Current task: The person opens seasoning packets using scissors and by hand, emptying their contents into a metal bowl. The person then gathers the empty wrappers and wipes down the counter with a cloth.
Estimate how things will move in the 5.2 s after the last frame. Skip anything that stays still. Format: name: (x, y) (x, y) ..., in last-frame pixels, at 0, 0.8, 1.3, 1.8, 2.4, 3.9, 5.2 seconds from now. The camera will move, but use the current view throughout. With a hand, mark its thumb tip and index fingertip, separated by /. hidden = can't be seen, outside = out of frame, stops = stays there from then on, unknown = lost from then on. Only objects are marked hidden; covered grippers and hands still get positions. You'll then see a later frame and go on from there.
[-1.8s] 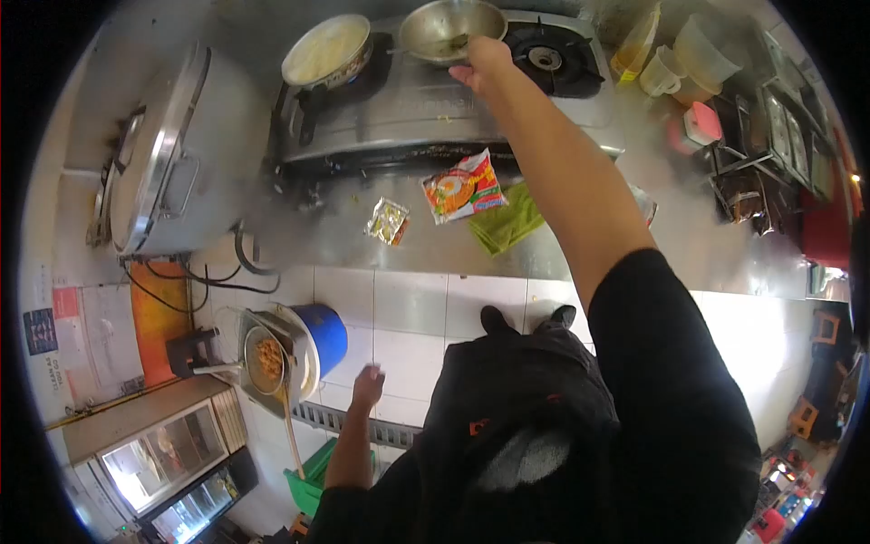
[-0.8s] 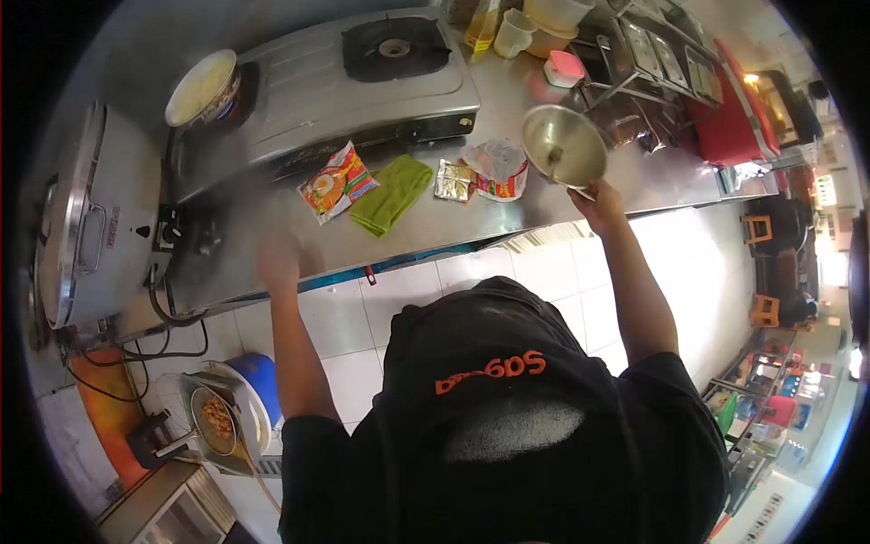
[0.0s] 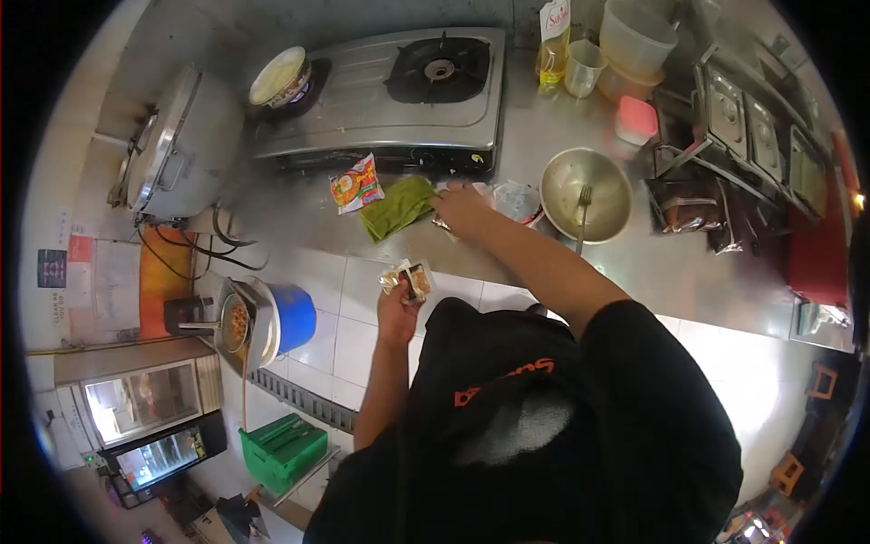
metal fork: (583, 214) (583, 214) (583, 214) (583, 214) (583, 214) (568, 231) hidden
silver foil seasoning packet: (405, 282) (389, 209) (501, 257) (539, 263) (569, 276) (755, 463) hidden
silver foil seasoning packet: (443, 218) (488, 212) (518, 245) (533, 256) (557, 273) hidden hidden
left hand: (405, 287)/(407, 272) (390, 214)/(395, 211) (502, 268)/(514, 242) (532, 268)/(538, 266) (550, 276)/(553, 261) (562, 243)/(570, 237) (650, 327)/(646, 315)
right hand: (443, 213)/(434, 197) (493, 195)/(497, 200) (523, 235)/(534, 234) (550, 241)/(549, 244) (577, 255)/(582, 266) (751, 433)/(747, 443) (648, 317)/(654, 311)

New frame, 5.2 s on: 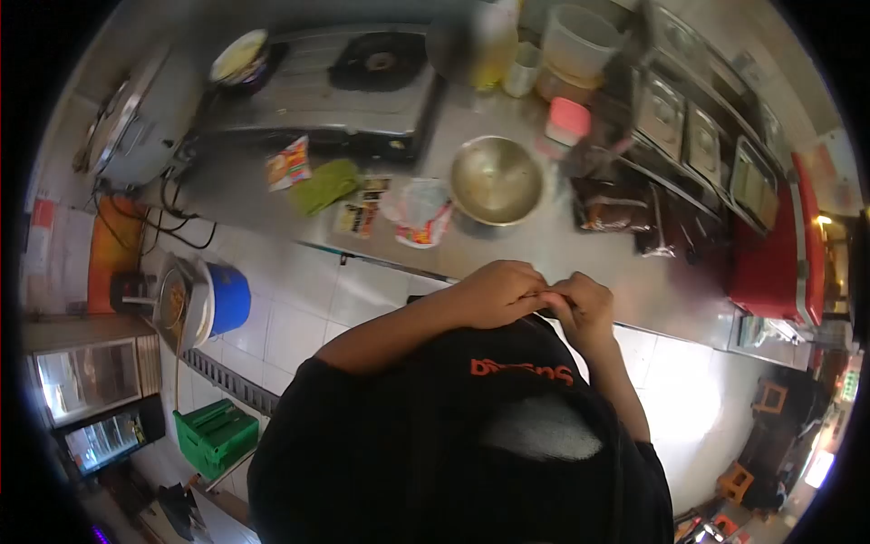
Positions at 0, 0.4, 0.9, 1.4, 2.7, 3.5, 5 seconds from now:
silver foil seasoning packet: hidden (614, 270) (580, 211) (518, 199) (585, 201) (651, 163) (566, 135)
black-handled scissors: (691, 244) (691, 244) (691, 244) (691, 244) (689, 240) (714, 225) (656, 157)
left hand: (544, 308)/(542, 297) (620, 273)/(618, 266) (576, 212)/(570, 213) (497, 194)/(492, 192) (582, 177)/(586, 183) (622, 121)/(635, 151) (549, 126)/(541, 120)
right hand: (540, 297)/(548, 292) (632, 276)/(630, 272) (586, 204)/(585, 201) (527, 182)/(523, 180) (690, 256)/(695, 248) (698, 240)/(696, 213) (631, 189)/(639, 140)

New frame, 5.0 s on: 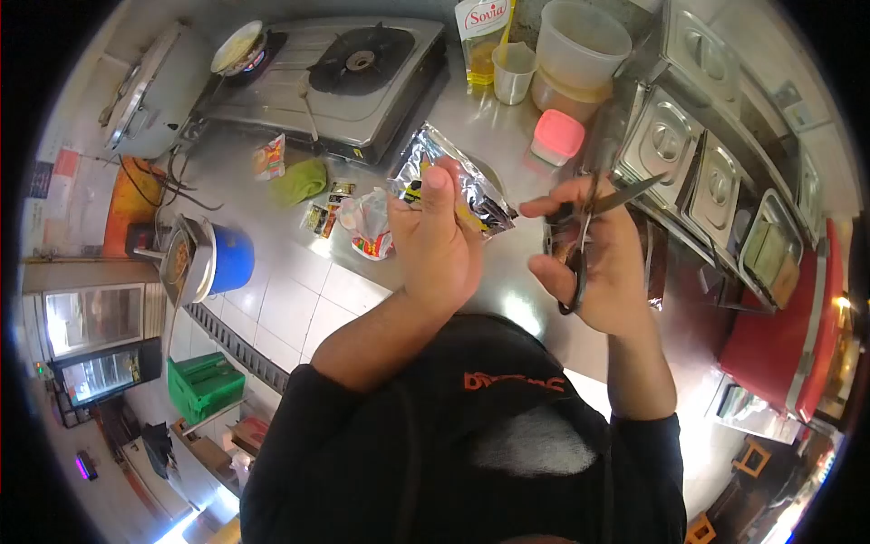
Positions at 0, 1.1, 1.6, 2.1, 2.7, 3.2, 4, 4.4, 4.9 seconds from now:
silver foil seasoning packet: (455, 184) (421, 172) (435, 189) (448, 210) (433, 204) (403, 175) (396, 180) stops
black-handled scissors: (585, 224) (448, 211) (453, 211) (453, 200) (472, 213) (533, 307) (529, 266) stops
thin foil packet strips: hidden hidden hidden hidden (446, 168) (446, 168) (431, 183) (436, 183) (437, 177)
left hand: (420, 177)/(429, 162) (401, 161)/(426, 157) (424, 183)/(437, 180) (442, 205)/(448, 203) (434, 201)/(440, 199) (395, 167)/(402, 171) (386, 170)/(397, 170) stops
right hand: (532, 266)/(564, 196) (423, 252)/(471, 221) (439, 249)/(478, 224) (454, 231)/(474, 208) (442, 247)/(484, 226) (519, 320)/(543, 317) (460, 220)/(465, 224) (464, 217)/(469, 218) (461, 216)/(467, 217)

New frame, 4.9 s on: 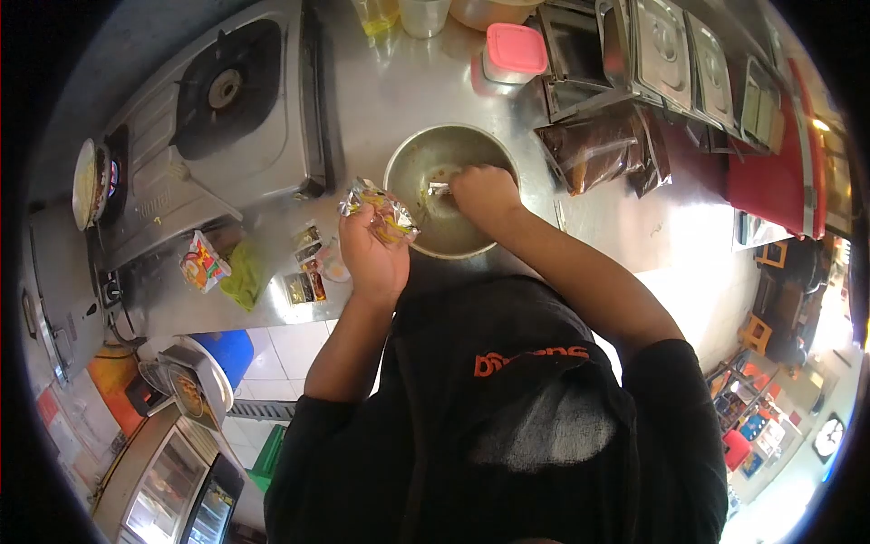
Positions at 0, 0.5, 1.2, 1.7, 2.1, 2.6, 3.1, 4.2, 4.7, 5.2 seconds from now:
silver foil seasoning packet: (381, 212) (377, 214) (396, 212) (472, 179) (468, 184) (461, 185) (464, 186) (459, 179) (466, 188) (471, 189)
thin foil packet strips: (439, 188) (446, 194) (541, 200) (563, 228) hidden hidden hidden hidden hidden hidden
left hand: (360, 207)/(371, 194) (354, 204)/(368, 196) (389, 207)/(390, 190) (462, 182)/(467, 167) (473, 193)/(475, 171) (458, 195)/(454, 181) (452, 197)/(448, 187) (435, 181)/(442, 169) (445, 181)/(446, 169) (445, 183)/(448, 175)
right hand: (459, 196)/(463, 191) (463, 195)/(463, 195) (532, 197)/(536, 194) (544, 230)/(551, 215) (488, 189)/(494, 179) (491, 198)/(496, 187) (487, 187)/(477, 167) (492, 187)/(487, 181) (495, 202)/(490, 195) (490, 210)/(488, 205)

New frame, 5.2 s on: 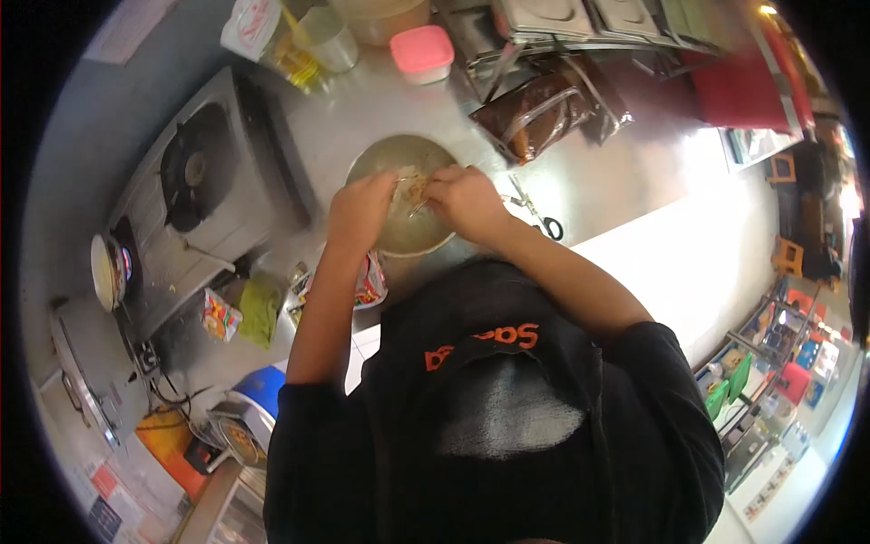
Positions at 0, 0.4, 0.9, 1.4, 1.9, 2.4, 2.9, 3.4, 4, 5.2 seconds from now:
silver foil seasoning packet: (412, 190) (411, 186) (405, 199) (458, 220) (466, 218) (467, 213) (459, 210) (462, 206) (461, 218) (457, 224)
left hand: (385, 192)/(388, 184) (393, 188)/(386, 189) (386, 187)/(384, 188) (427, 219)/(418, 222) (465, 224)/(462, 212) (469, 215)/(458, 213) (469, 220)/(455, 220) (469, 208)/(456, 197) (470, 221)/(460, 221) (462, 224)/(456, 216)
right hand: (436, 204)/(433, 199) (434, 203)/(433, 197) (435, 204)/(430, 198) (494, 220)/(488, 215) (486, 214)/(480, 209) (487, 209)/(483, 200) (481, 201)/(476, 195) (487, 194)/(483, 187) (479, 209)/(475, 203) (473, 208)/(463, 207)

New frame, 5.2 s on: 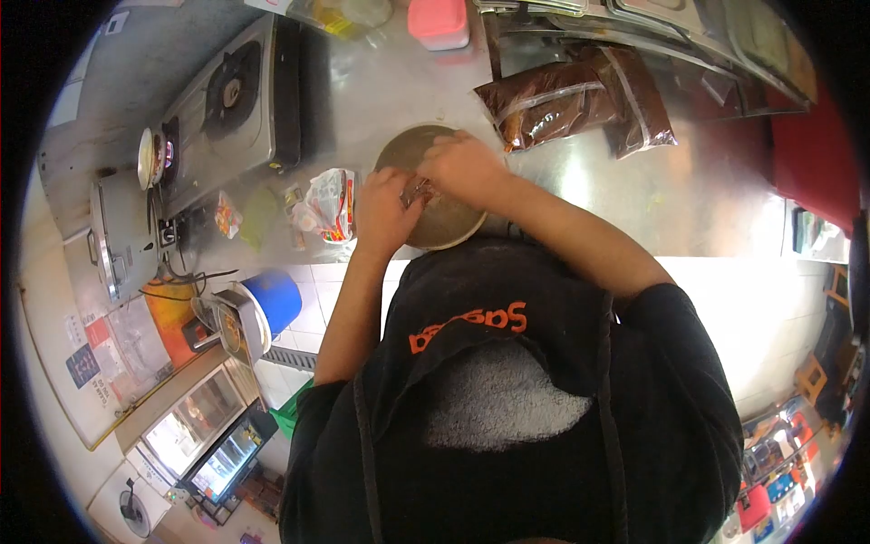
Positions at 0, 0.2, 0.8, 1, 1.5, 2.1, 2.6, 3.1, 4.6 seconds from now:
silver foil seasoning packet: (415, 192) hidden hidden hidden hidden (403, 181) (408, 184) (408, 184) (398, 176)
left hand: (417, 193)/(415, 184) (410, 202)/(410, 194) (402, 185)/(396, 174) (407, 184)/(400, 174) (412, 185)/(403, 184) (402, 194)/(393, 198) (410, 195)/(404, 196) (412, 198)/(403, 205) (387, 195)/(384, 181)
right hand: (437, 181)/(430, 178) (424, 188)/(422, 182) (426, 186)/(422, 185) (427, 182)/(424, 179) (432, 173)/(429, 164) (425, 170)/(419, 167) (425, 175)/(421, 170) (425, 184)/(423, 175) (415, 217)/(397, 154)

